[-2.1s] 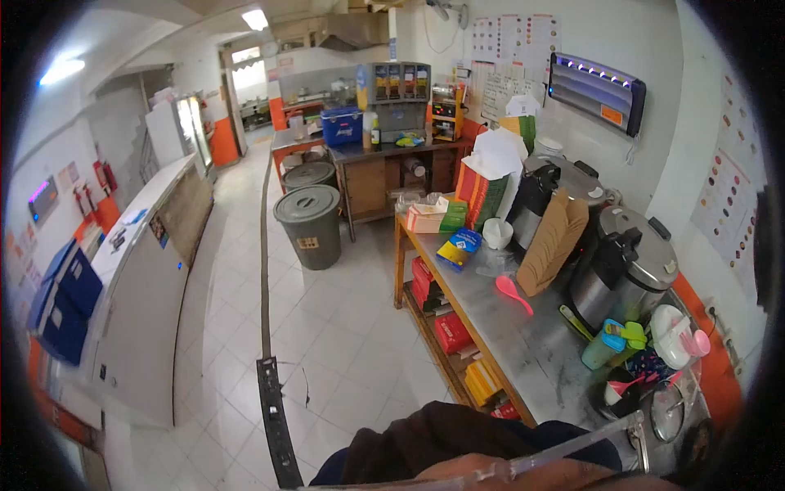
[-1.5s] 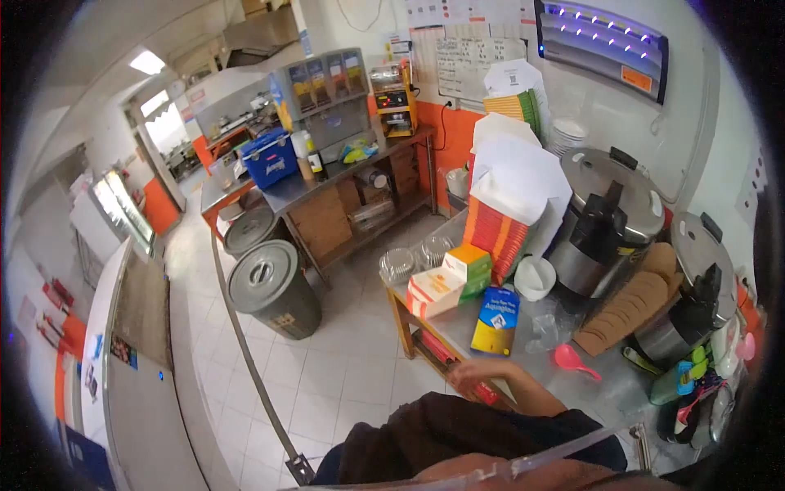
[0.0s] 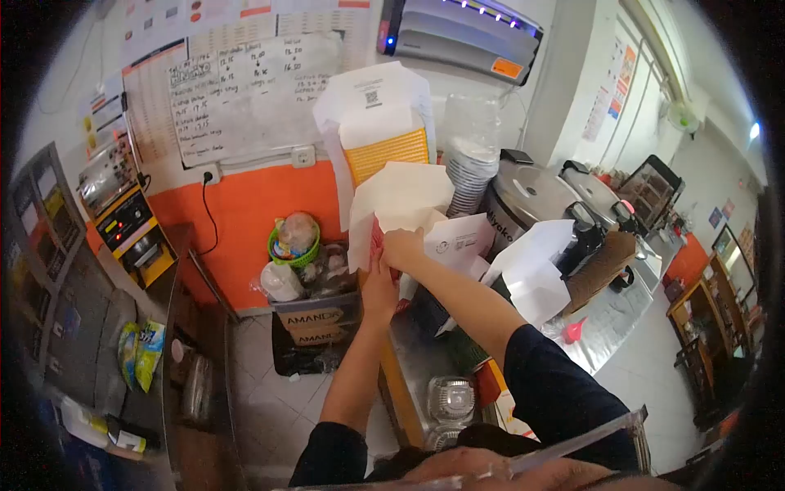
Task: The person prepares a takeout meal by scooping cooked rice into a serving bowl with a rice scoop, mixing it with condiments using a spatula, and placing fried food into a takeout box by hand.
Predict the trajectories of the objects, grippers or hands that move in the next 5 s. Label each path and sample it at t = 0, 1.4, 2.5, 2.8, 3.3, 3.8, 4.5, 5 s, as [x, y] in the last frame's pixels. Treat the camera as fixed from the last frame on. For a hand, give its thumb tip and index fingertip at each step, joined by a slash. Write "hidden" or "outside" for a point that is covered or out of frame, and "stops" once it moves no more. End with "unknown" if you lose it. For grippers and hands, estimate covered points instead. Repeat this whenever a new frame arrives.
red and white takeout box: hidden [657, 442] [673, 297] [655, 264] [652, 240] stops
red and white takeout box: hidden hidden [666, 359] [655, 306] [650, 272] stops
coral red spatula spoon: [620, 267] [620, 267] [620, 267] [620, 267] [620, 267] [617, 271] [626, 282] [626, 282]
small white cup: [631, 274] [631, 274] [631, 274] [631, 274] [623, 275] [613, 280] [610, 303] [605, 312]
left hand: [395, 281]/[383, 255] [627, 462]/[653, 431] [665, 312]/[667, 293] [648, 280]/[646, 265] [629, 269]/[627, 266] [631, 277]/[629, 274] [635, 275]/[635, 268] [620, 223]/[617, 213]
right hand: [389, 251]/[391, 247] [647, 442]/[639, 442] [689, 329]/[687, 326] [668, 288]/[668, 288] [656, 259]/[657, 254] [626, 265]/[623, 263] [645, 249]/[644, 247] [631, 220]/[627, 215]

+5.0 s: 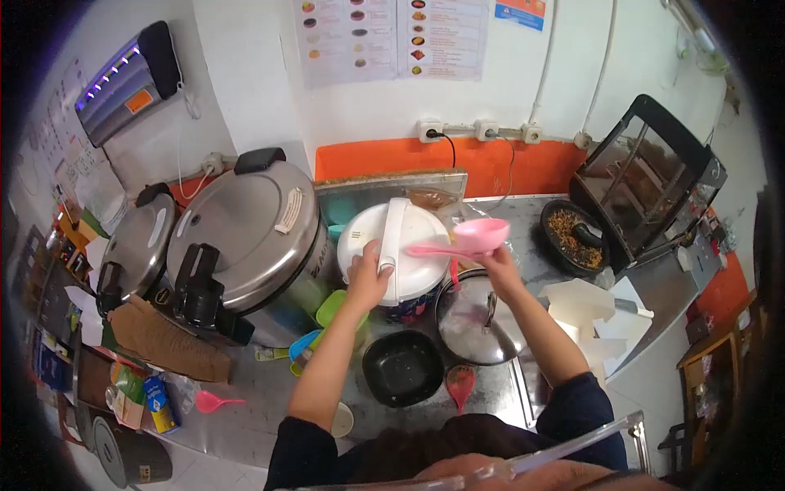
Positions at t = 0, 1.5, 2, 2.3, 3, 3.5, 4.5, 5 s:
light pink rice scoop: [477, 237] [390, 220] [372, 220] [370, 236] [366, 259] [402, 240] [377, 238] [371, 263]
white rice cooker lid: [392, 249] [399, 151] stops
left hand: [389, 268]/[377, 242] [400, 312]/[370, 299] [399, 315]/[371, 301] [397, 316]/[369, 298] [398, 319]/[369, 297] [410, 323]/[385, 303] [394, 324]/[374, 301] [395, 326]/[371, 299]
right hand: [476, 256]/[477, 239] [415, 225]/[413, 205] [397, 222]/[398, 218] [396, 244]/[400, 246] [393, 263]/[394, 256] [424, 234]/[414, 224] [399, 243]/[398, 236] [395, 272]/[391, 265]

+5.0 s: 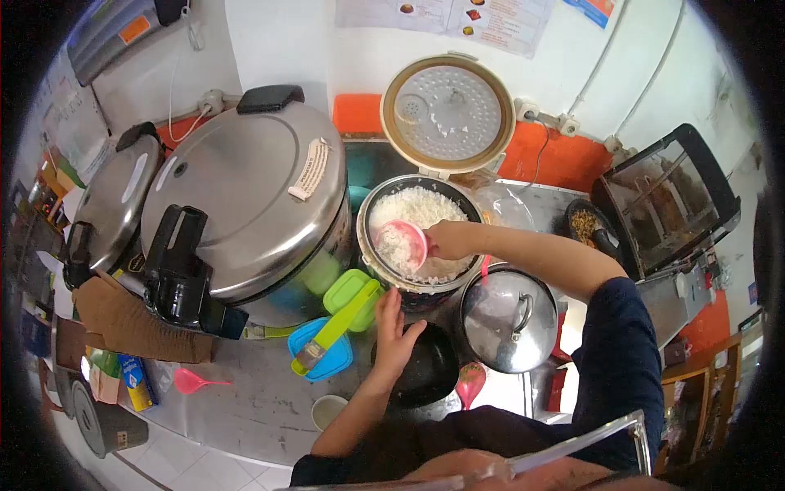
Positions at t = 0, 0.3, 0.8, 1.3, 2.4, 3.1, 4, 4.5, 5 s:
light pink rice scoop: [402, 245] [423, 207] [430, 218] [430, 228] [433, 350] [443, 202] [431, 194] [455, 218] [450, 243]
left hand: [421, 324]/[395, 288] [417, 327]/[397, 291] [428, 331]/[404, 295] [425, 334]/[403, 300] [386, 399]/[370, 376] [434, 310]/[444, 302] [443, 300]/[454, 283] stops
right hand: [427, 258]/[421, 247] [448, 225]/[443, 221] [454, 211]/[452, 202] [454, 233]/[450, 224] [472, 357]/[460, 317] [466, 196]/[448, 181] [448, 182]/[443, 170] [468, 201]/[466, 193] [461, 223]/[455, 220]

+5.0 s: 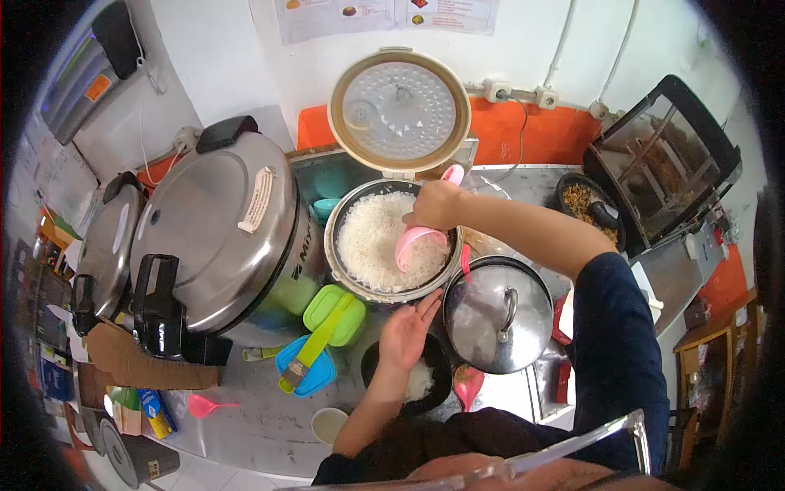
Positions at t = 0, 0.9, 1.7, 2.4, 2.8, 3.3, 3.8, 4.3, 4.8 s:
light pink rice scoop: [421, 245] [392, 242] [395, 243] [416, 360] [410, 388] [511, 85] [534, 101] [465, 210] [464, 213]
white rice cooker lid: [399, 112] [399, 112] [399, 112] [399, 112] [399, 112] [399, 112] [395, 147] [391, 237] [391, 237]
left hand: [410, 309]/[424, 290] [390, 325]/[386, 306] [379, 339]/[377, 318] [370, 432]/[370, 423] [361, 441]/[361, 432] [325, 429]/[323, 423] [330, 420]/[327, 414] [339, 458]/[335, 452] [303, 419]/[272, 406]
right hand: [428, 224]/[423, 221] [409, 229]/[408, 223] [416, 249]/[400, 240] [454, 357]/[445, 336] [439, 379]/[426, 352] [506, 125]/[494, 132] [509, 132]/[494, 122] [450, 232]/[473, 218] [327, 345]/[308, 334]

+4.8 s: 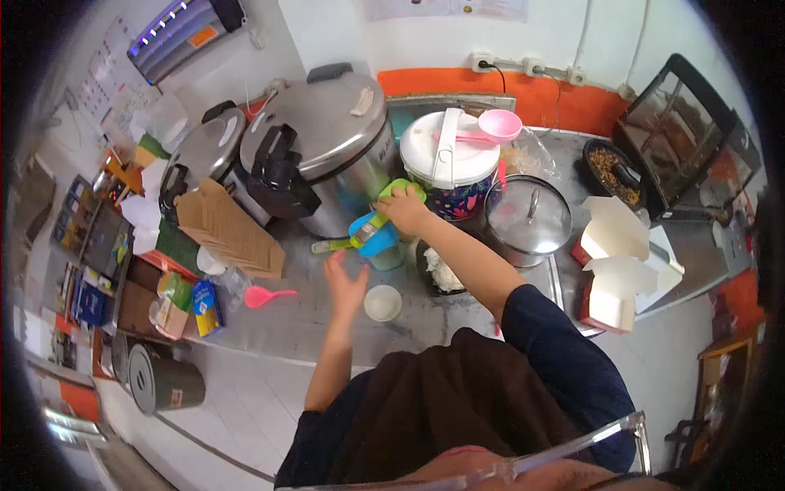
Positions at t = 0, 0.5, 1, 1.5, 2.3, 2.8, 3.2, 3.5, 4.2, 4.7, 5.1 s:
lime green measuring spoon: [378, 221] [421, 269] [418, 300] [425, 303] stops
lime green measuring spoon: [332, 245] [332, 245] [332, 245] [331, 245] [383, 274] [453, 266] [448, 243] [384, 227] [411, 222] [480, 252] [480, 249]
blue square container lid: [373, 233] [373, 233] [373, 233] [373, 233] [373, 233] [384, 223] [374, 219] [333, 277] [355, 291] [342, 293] [343, 290]
left hand: [365, 269]/[343, 252] [359, 257]/[341, 236] [347, 259]/[346, 245] [342, 263]/[338, 249] [358, 281]/[362, 260] [384, 234]/[376, 196] [356, 225]/[356, 203] [314, 265]/[317, 259] [338, 284]/[339, 280] [325, 288]/[326, 285] [327, 287]/[328, 284]
right hand: [395, 214]/[382, 204] [423, 290]/[433, 271] [430, 322]/[434, 304] [404, 305]/[400, 291] [364, 287]/[369, 272] [463, 268]/[461, 255] [452, 247]/[453, 236] [385, 232]/[386, 223] [417, 222]/[419, 217] [492, 255]/[495, 249] [483, 254]/[489, 246]

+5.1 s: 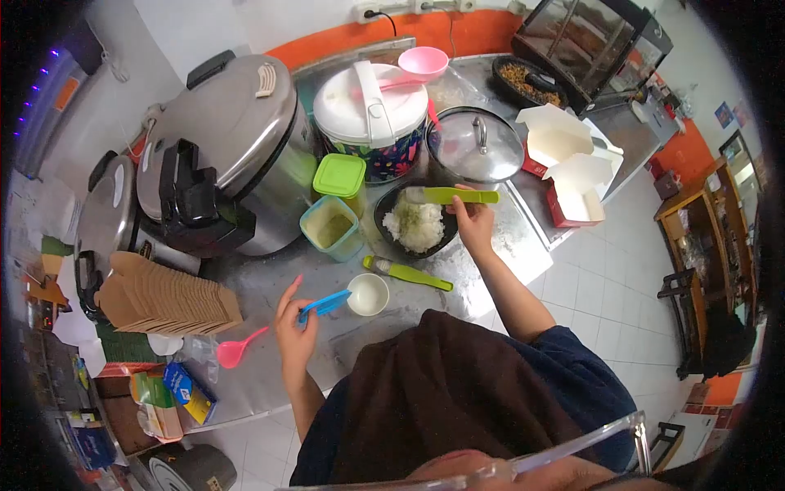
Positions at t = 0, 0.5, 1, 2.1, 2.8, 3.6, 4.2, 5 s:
lime green measuring spoon: [451, 195] [469, 214] [470, 220] [428, 199] [336, 196] [324, 227] [394, 184] [469, 204]
blue square container lid: [324, 303] [318, 305] [321, 303] [318, 299] [335, 282] [339, 282] [321, 302] [318, 314]
left hand: [310, 310]/[310, 306] [305, 311]/[305, 308] [306, 308]/[306, 305] [308, 305]/[308, 302] [330, 290]/[327, 288] [334, 290]/[329, 289] [314, 310]/[312, 306] [306, 318]/[304, 319]
right hand: [457, 199]/[458, 188] [476, 218]/[479, 205] [472, 231]/[472, 220] [454, 201]/[446, 192] [342, 194]/[343, 181] [333, 234]/[328, 224] [411, 179]/[410, 177] [475, 207]/[481, 196]

